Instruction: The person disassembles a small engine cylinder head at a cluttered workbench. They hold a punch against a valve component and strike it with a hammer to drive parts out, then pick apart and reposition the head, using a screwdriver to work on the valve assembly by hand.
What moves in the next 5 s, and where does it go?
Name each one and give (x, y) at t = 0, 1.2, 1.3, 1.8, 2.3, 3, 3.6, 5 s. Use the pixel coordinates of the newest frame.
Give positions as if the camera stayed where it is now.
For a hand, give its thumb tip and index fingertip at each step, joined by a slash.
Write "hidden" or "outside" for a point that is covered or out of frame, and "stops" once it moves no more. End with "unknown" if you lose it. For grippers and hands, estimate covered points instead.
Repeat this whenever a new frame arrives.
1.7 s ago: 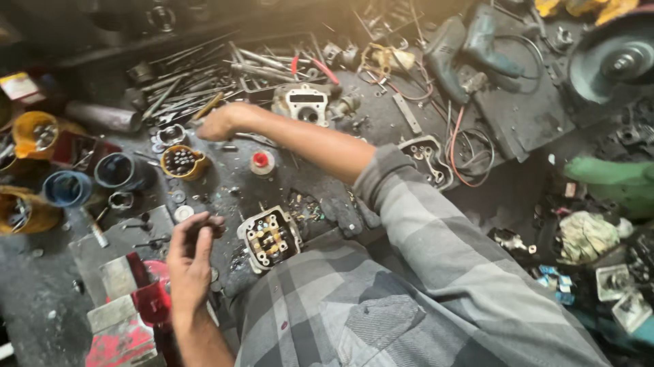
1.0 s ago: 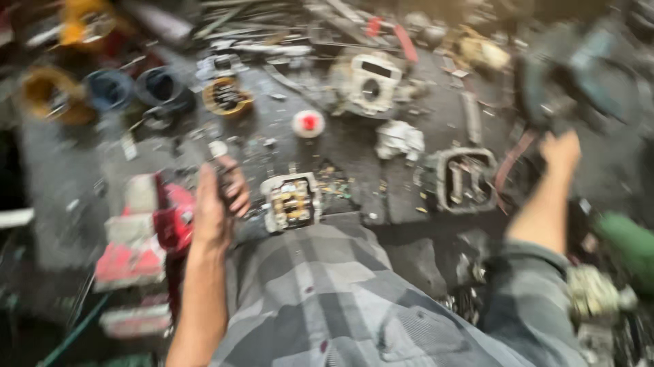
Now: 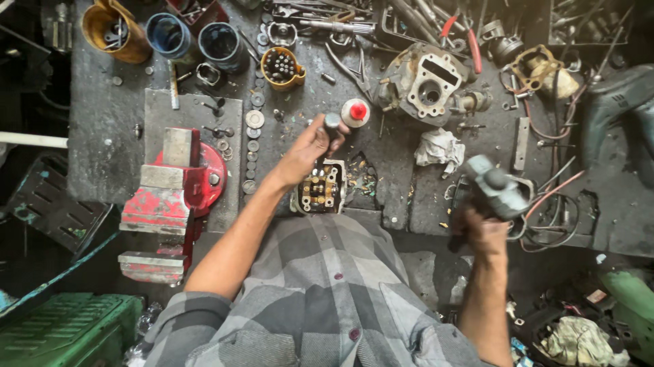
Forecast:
hammer: (488, 199) (404, 151) (398, 149) (385, 159) (389, 157) (404, 150) (395, 145) (425, 115)
left hand: (324, 129)/(347, 131) (328, 145)/(340, 141) (329, 145)/(341, 141) (330, 146)/(342, 140) (331, 143)/(344, 141) (355, 137)/(336, 150) (355, 145)/(339, 153) (353, 145)/(339, 153)
right hand: (469, 207)/(471, 200) (377, 117)/(374, 135) (369, 117)/(368, 131) (348, 126)/(348, 137) (353, 122)/(349, 139) (387, 134)/(380, 116) (358, 117)/(354, 113) (409, 95)/(396, 88)

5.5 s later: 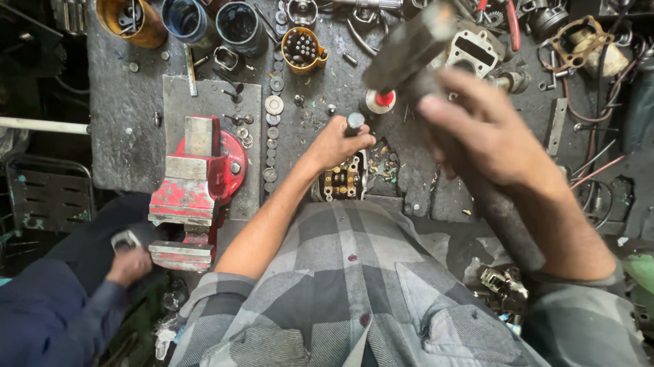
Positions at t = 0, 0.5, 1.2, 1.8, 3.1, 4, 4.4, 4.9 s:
hammer: (455, 133) (435, 137) (532, 80) (554, 74) (551, 88) (423, 146) (578, 145) (448, 145)
right hand: (426, 102)/(410, 98) (407, 110)/(400, 110) (542, 75)/(510, 43) (580, 86)/(549, 35) (610, 77)/(523, 67) (401, 149)/(392, 136) (593, 109)/(542, 95) (428, 122)/(410, 134)

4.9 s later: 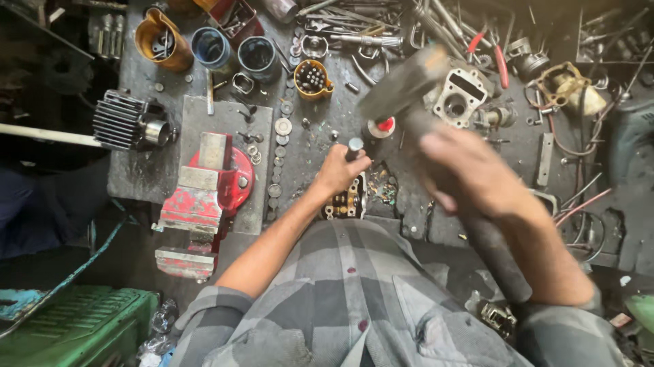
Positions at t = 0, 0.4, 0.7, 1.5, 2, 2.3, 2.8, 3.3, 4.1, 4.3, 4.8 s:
hammer: (445, 163) (502, 101) (459, 154) (571, 130) (411, 186) (559, 164) (437, 165) (411, 180) (410, 186) (454, 135) (412, 186)
right hand: (427, 141)/(411, 153) (443, 141)/(444, 134) (441, 135)/(421, 146) (532, 138)/(502, 130) (389, 169)/(379, 176) (595, 143)/(555, 122) (425, 148)/(411, 175) (389, 157)/(390, 162) (372, 167)/(370, 174) (449, 142)/(445, 175) (384, 165)/(389, 184)

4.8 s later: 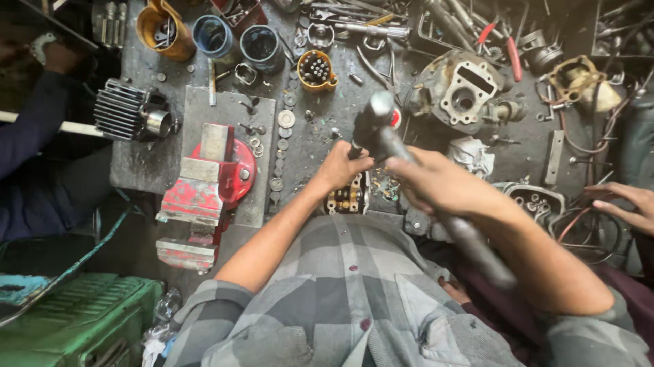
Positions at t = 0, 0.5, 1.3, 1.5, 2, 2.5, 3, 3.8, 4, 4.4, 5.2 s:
hammer: (419, 183) (576, 127) (468, 109) (422, 177) (464, 112) (557, 164) (452, 150) (555, 122) (557, 150) (431, 177) (423, 184)
right hand: (392, 162)/(396, 181) (550, 139)/(531, 115) (451, 155)/(439, 139) (406, 152)/(403, 181) (430, 152)/(425, 147) (590, 164)/(547, 150) (448, 151)/(439, 173) (540, 172)/(510, 160) (563, 143)/(541, 147) (433, 167)/(418, 190) (420, 177)/(415, 191)

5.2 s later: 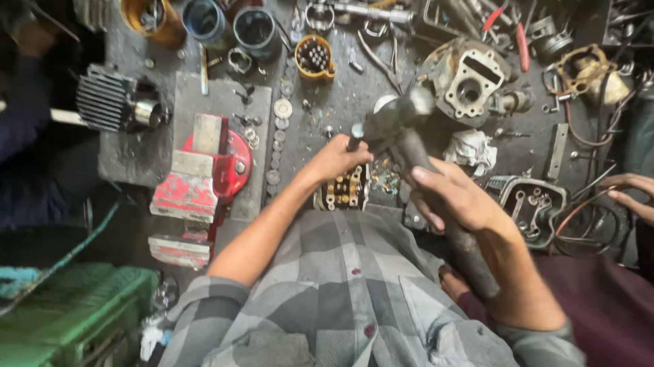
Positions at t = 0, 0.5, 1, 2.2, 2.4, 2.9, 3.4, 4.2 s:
hammer: (429, 178) (437, 204) (431, 192) (521, 96) (432, 172) (520, 64) outside (642, 51)
steel punch: (355, 138) (293, 117) (337, 137) (358, 136) stops
left hand: (373, 152)/(357, 159) (323, 117)/(310, 136) (368, 130)/(347, 148) (373, 153)/(352, 154) (371, 155)/(352, 158) (372, 152)/(353, 154) (370, 151)/(356, 156) (369, 152)/(351, 157)
right hand: (427, 171)/(421, 186) (429, 205)/(426, 197) (430, 197)/(427, 191) (481, 118)/(469, 102) (392, 142)/(393, 162) (459, 101)/(449, 85) outside/(619, 89) (598, 79)/(558, 55)

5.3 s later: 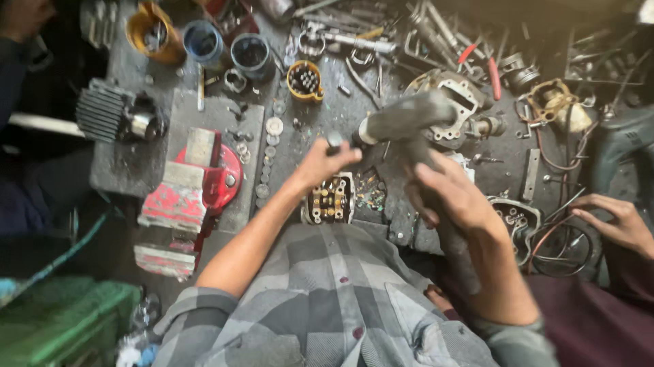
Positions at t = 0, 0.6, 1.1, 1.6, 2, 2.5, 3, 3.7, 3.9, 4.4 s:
hammer: (429, 173) (412, 225) (409, 213) (418, 188) (419, 204) stops
steel punch: (333, 145) (264, 160) (270, 172) (307, 164) (450, 166) (511, 180) (499, 244) stops
small engine valve: (316, 156) (316, 156) (316, 156) (316, 156) (316, 156) (316, 156) (316, 156) (350, 170) (346, 162) (340, 167)
left hand: (358, 153)/(339, 162) (285, 165)/(272, 185) (290, 171)/(279, 190) (311, 174)/(302, 178) (313, 177)/(315, 164) (305, 201)/(292, 181) (308, 169)/(309, 166) (320, 155)/(315, 156) (310, 174)/(308, 164) (302, 197)/(301, 186)
right hand: (424, 172)/(411, 173) (405, 224)/(400, 217) (402, 205)/(414, 196) (412, 174)/(418, 172) (448, 187)/(431, 190) (559, 174)/(558, 169) (315, 173)/(316, 157) (353, 177)/(360, 146) (344, 164)/(348, 157) (339, 176)/(340, 168)

